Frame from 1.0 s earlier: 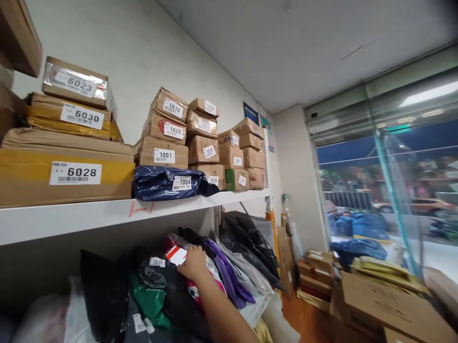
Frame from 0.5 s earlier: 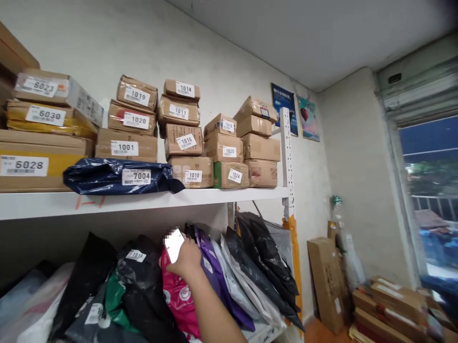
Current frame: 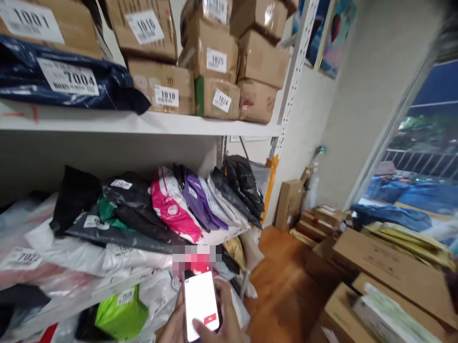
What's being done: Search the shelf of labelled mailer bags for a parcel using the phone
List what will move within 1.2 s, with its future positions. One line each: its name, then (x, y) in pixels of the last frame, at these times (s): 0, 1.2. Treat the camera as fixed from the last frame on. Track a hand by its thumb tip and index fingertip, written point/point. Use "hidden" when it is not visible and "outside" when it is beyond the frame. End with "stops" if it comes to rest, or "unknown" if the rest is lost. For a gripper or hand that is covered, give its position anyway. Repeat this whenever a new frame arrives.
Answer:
smartphone: (201, 305) outside
left hand: (184, 305)/(195, 292) outside/(187, 322)
right hand: (198, 314)/(206, 282) outside/(195, 321)

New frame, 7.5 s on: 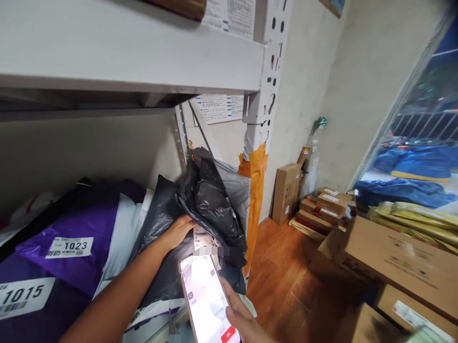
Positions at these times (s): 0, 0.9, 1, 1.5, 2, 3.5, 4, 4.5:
smartphone: (208, 300) (200, 290) (200, 289) (201, 287) (200, 293) hidden (261, 297) (252, 294)
dark grey mailer bag: hidden (158, 246) (159, 246) (160, 244) (160, 246) (187, 259) stops
black mailer bag with white label: (213, 205) (213, 205) (213, 205) (213, 205) (213, 205) (207, 207) (204, 213) (201, 213)
right hand: (229, 310)/(210, 277) (221, 279)/(203, 262) (221, 279)/(203, 262) (222, 282)/(205, 261) (210, 330)/(201, 266) unknown

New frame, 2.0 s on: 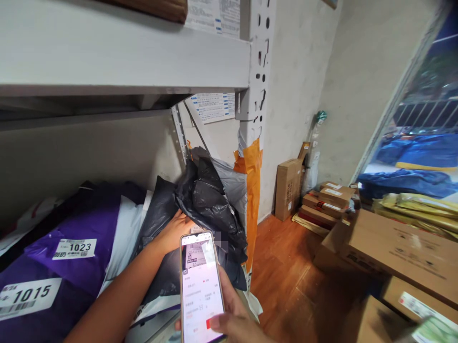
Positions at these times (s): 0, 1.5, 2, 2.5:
smartphone: (202, 288) hidden (262, 290) (253, 287)
dark grey mailer bag: (160, 244) (183, 253) stops
black mailer bag with white label: (211, 200) (206, 205) (203, 211) (201, 211)
left hand: (198, 233)/(203, 219) (171, 191)/(175, 196) (178, 228)/(171, 213) (181, 210)/(179, 205)

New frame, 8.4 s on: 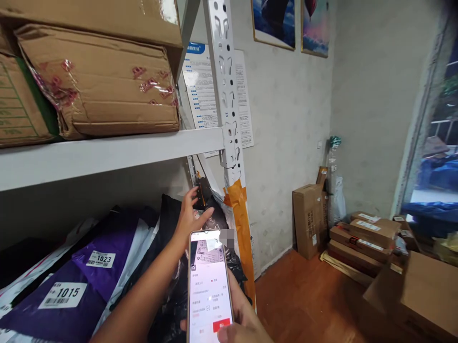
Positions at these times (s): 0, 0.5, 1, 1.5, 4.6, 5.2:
dark grey mailer bag: (159, 257) (159, 257) (159, 257) (159, 257) (133, 276) (130, 265)
black mailer bag with white label: (209, 217) (195, 249) (189, 241) (189, 242) (210, 260) (203, 254)
left hand: (206, 209)/(198, 192) (170, 264)/(179, 245) (170, 273)/(172, 247) (169, 273)/(172, 248) (171, 283)/(172, 283) (175, 285)/(176, 279)

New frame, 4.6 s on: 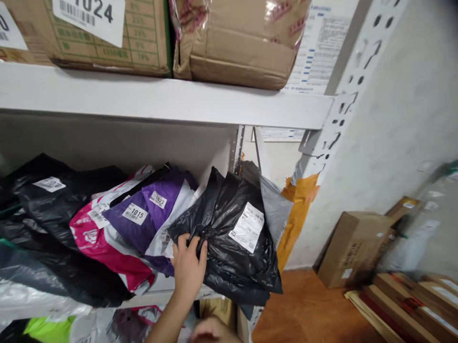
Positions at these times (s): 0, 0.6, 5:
dark grey mailer bag: (195, 224) (198, 218) (187, 203)
black mailer bag with white label: (238, 238) (234, 230) (226, 231)
left hand: (201, 240)/(201, 240) (204, 243)/(205, 238) (203, 226)/(222, 215)
right hand: (202, 324)/(203, 335) (239, 221)/(257, 212) (246, 212)/(246, 212)

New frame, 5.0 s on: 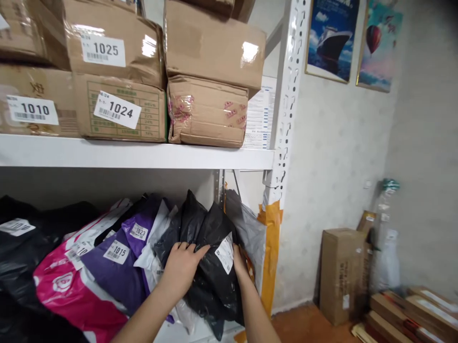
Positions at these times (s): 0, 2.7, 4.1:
dark grey mailer bag: (174, 238) (177, 255) (172, 243)
left hand: (190, 263)/(209, 248) (204, 298)/(209, 277) (203, 260)/(201, 263)
right hand: (234, 242)/(234, 242) (233, 267)/(228, 259) (226, 239)/(235, 237)

